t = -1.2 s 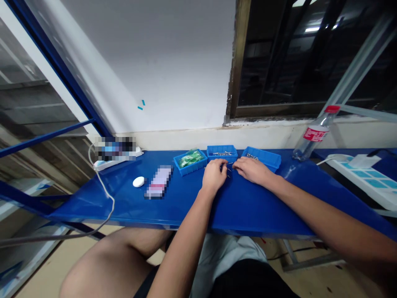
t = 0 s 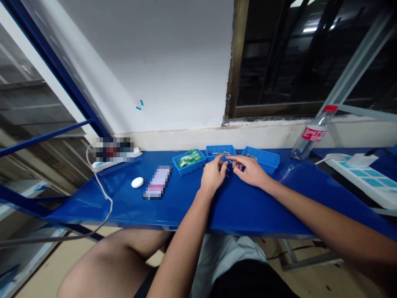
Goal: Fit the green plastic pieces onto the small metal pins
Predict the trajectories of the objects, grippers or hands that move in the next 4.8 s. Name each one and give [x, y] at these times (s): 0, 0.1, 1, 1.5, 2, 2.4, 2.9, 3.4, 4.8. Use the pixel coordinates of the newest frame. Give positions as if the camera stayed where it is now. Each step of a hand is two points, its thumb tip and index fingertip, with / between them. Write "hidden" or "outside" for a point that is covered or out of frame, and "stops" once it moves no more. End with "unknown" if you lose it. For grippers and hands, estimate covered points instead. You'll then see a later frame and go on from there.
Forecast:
left hand: [227, 164]/[227, 155] [227, 163]/[229, 159] [228, 165]/[230, 158] [227, 170]/[226, 168] [227, 163]/[221, 156] [226, 166]/[227, 163] [218, 161]/[221, 159] [220, 162]/[222, 159] [230, 164]/[226, 155]
right hand: [235, 168]/[226, 160] [235, 167]/[228, 162] [231, 165]/[230, 166] [229, 166]/[228, 166] [230, 166]/[227, 168] [232, 159]/[230, 162] [225, 173]/[222, 171] [230, 171]/[222, 170] [232, 164]/[228, 161]

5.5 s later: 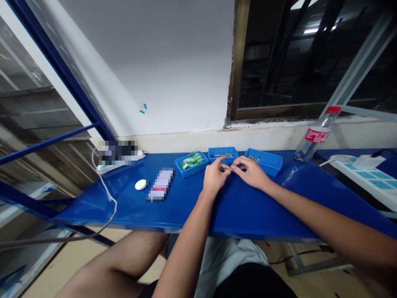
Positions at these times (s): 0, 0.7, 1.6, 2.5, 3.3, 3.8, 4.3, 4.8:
left hand: [230, 171]/[229, 157] [225, 163]/[225, 156] [223, 165]/[224, 158] [223, 165]/[224, 158] [227, 167]/[230, 161] [229, 167]/[228, 160] [231, 171]/[231, 161] [225, 166]/[223, 152]
right hand: [232, 167]/[233, 169] [233, 160]/[230, 164] [231, 175]/[227, 178] [227, 176]/[225, 181] [232, 167]/[229, 159] [231, 168]/[229, 163] stops

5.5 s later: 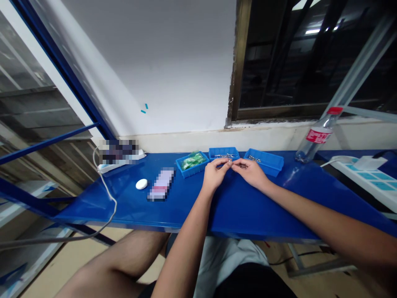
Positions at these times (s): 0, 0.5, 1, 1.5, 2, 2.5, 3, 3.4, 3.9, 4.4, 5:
thin wire with small metal pins: [231, 164] [230, 165] [229, 166] [228, 168] [228, 168] [232, 166] [231, 168] [230, 169] [229, 167] [227, 166] [225, 170]
left hand: [231, 163]/[232, 162] [228, 165]/[230, 163] [226, 172]/[229, 168] [224, 173]/[228, 170] [227, 170]/[231, 164] [230, 167]/[232, 159] [232, 168]/[228, 155] [231, 173]/[230, 159] [230, 164]/[225, 153] [224, 171]/[225, 167] [219, 173]/[226, 165]
right hand: [231, 167]/[230, 166] [234, 161]/[231, 165] [232, 155]/[231, 164] [236, 173]/[229, 174] [234, 170]/[228, 169] [235, 169]/[229, 161] [233, 170]/[231, 168] [230, 169]/[232, 171] [230, 169]/[231, 175] [230, 157]/[231, 164] [229, 172]/[228, 174]

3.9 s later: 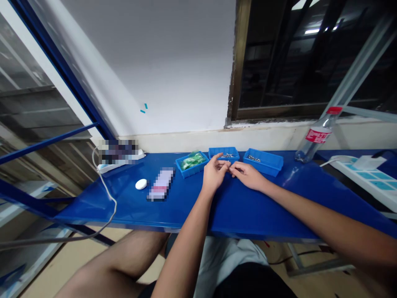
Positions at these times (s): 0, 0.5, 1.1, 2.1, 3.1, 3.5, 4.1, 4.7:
left hand: [230, 164]/[225, 153] [224, 171]/[225, 167] [218, 173]/[226, 165] [226, 179]/[232, 169] [220, 175]/[225, 169] [219, 174]/[225, 170] [223, 170]/[229, 164] [226, 169]/[230, 162]
right hand: [230, 169]/[230, 175] [230, 157]/[230, 164] [229, 172]/[228, 174] [229, 174]/[228, 176] [229, 173]/[228, 175] [229, 173]/[228, 176] [230, 169]/[227, 165] [230, 170]/[230, 167]

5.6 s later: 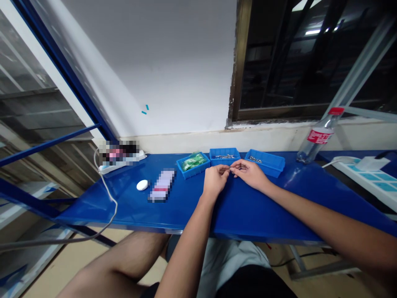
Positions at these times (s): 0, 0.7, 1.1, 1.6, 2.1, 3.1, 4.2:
left hand: [228, 172]/[231, 169] [235, 169]/[234, 171] [231, 172]/[234, 168] [226, 167]/[229, 159] [227, 169]/[230, 166] [226, 170]/[231, 166] [222, 167]/[225, 159]

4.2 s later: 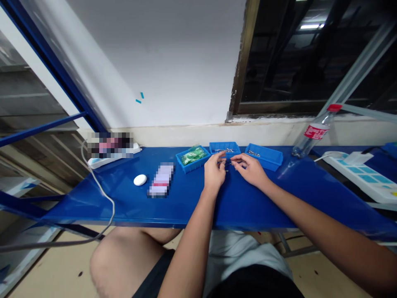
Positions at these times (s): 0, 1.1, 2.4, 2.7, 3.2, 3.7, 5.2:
left hand: [223, 161]/[227, 153] [234, 162]/[235, 163] [227, 170]/[226, 164] [226, 170]/[229, 169] [224, 166]/[228, 162] [222, 162]/[225, 159] [232, 163]/[232, 160]
right hand: [232, 163]/[231, 161] [234, 164]/[234, 160] [249, 154]/[250, 144] [253, 152]/[255, 143] [236, 165]/[232, 162] [227, 173]/[223, 176] [234, 166]/[231, 163]

